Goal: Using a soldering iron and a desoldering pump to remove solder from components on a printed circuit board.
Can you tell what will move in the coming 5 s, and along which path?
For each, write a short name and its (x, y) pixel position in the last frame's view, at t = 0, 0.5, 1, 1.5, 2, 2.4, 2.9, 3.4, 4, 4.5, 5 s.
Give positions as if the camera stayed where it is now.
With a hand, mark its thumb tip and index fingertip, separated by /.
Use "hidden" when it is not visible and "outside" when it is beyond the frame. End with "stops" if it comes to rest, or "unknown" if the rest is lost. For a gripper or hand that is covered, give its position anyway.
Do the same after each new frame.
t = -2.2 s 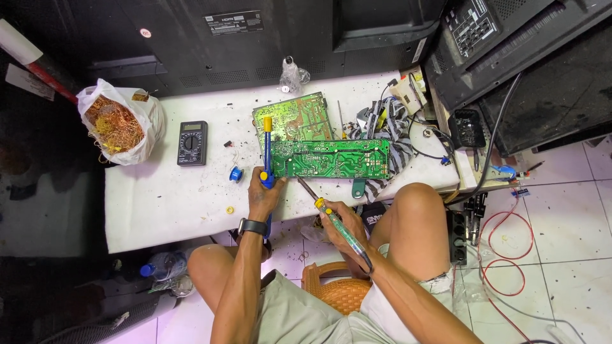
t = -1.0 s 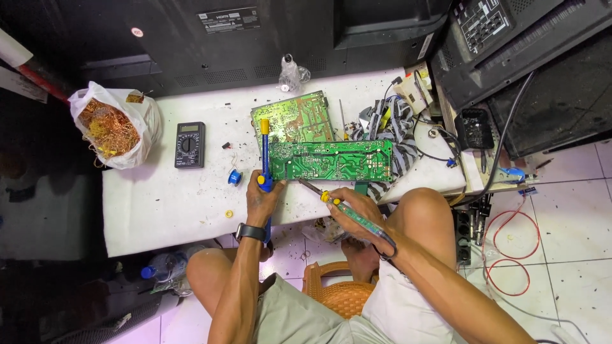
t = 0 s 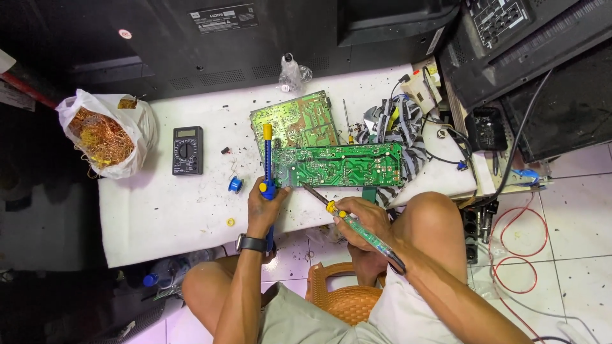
soldering iron with clear green handle and yellow collar: (350, 221) (351, 222) (359, 201) (359, 203) (358, 204) (357, 207) stops
right hand: (337, 219)/(337, 208) (338, 220)/(338, 208) (342, 199)/(342, 189) (341, 206)/(341, 190) (340, 206)/(340, 190) (340, 209)/(339, 193) (339, 213)/(338, 195) (338, 209)/(340, 191) stops

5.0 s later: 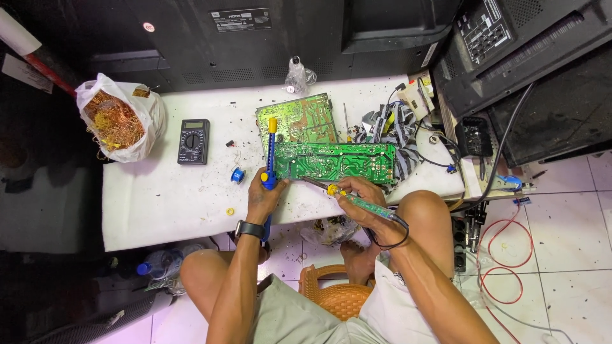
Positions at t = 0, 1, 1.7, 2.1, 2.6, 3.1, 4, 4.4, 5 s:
blue desoldering pump with yellow cap: (270, 178) (270, 177) (260, 162) stops
left hand: (288, 183)/(276, 172) (289, 184)/(275, 171) (271, 175)/(240, 155) (211, 240)/(204, 231) (225, 274)/(230, 276) (227, 288)/(234, 289) unknown

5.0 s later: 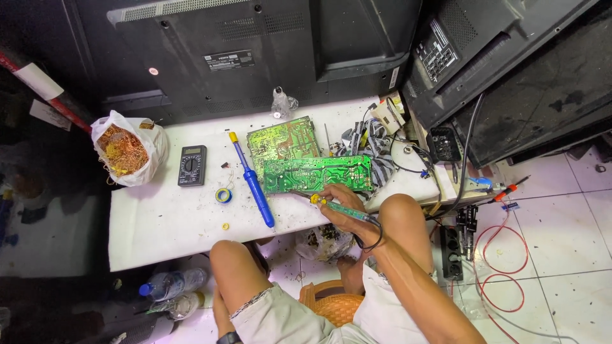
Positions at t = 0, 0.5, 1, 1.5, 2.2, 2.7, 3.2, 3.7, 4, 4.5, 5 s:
left hand: (218, 280)/(224, 285) (238, 194)/(227, 186) (281, 193)/(263, 178) (281, 193)/(263, 179) (281, 192)/(265, 179) (280, 196)/(264, 184) stops

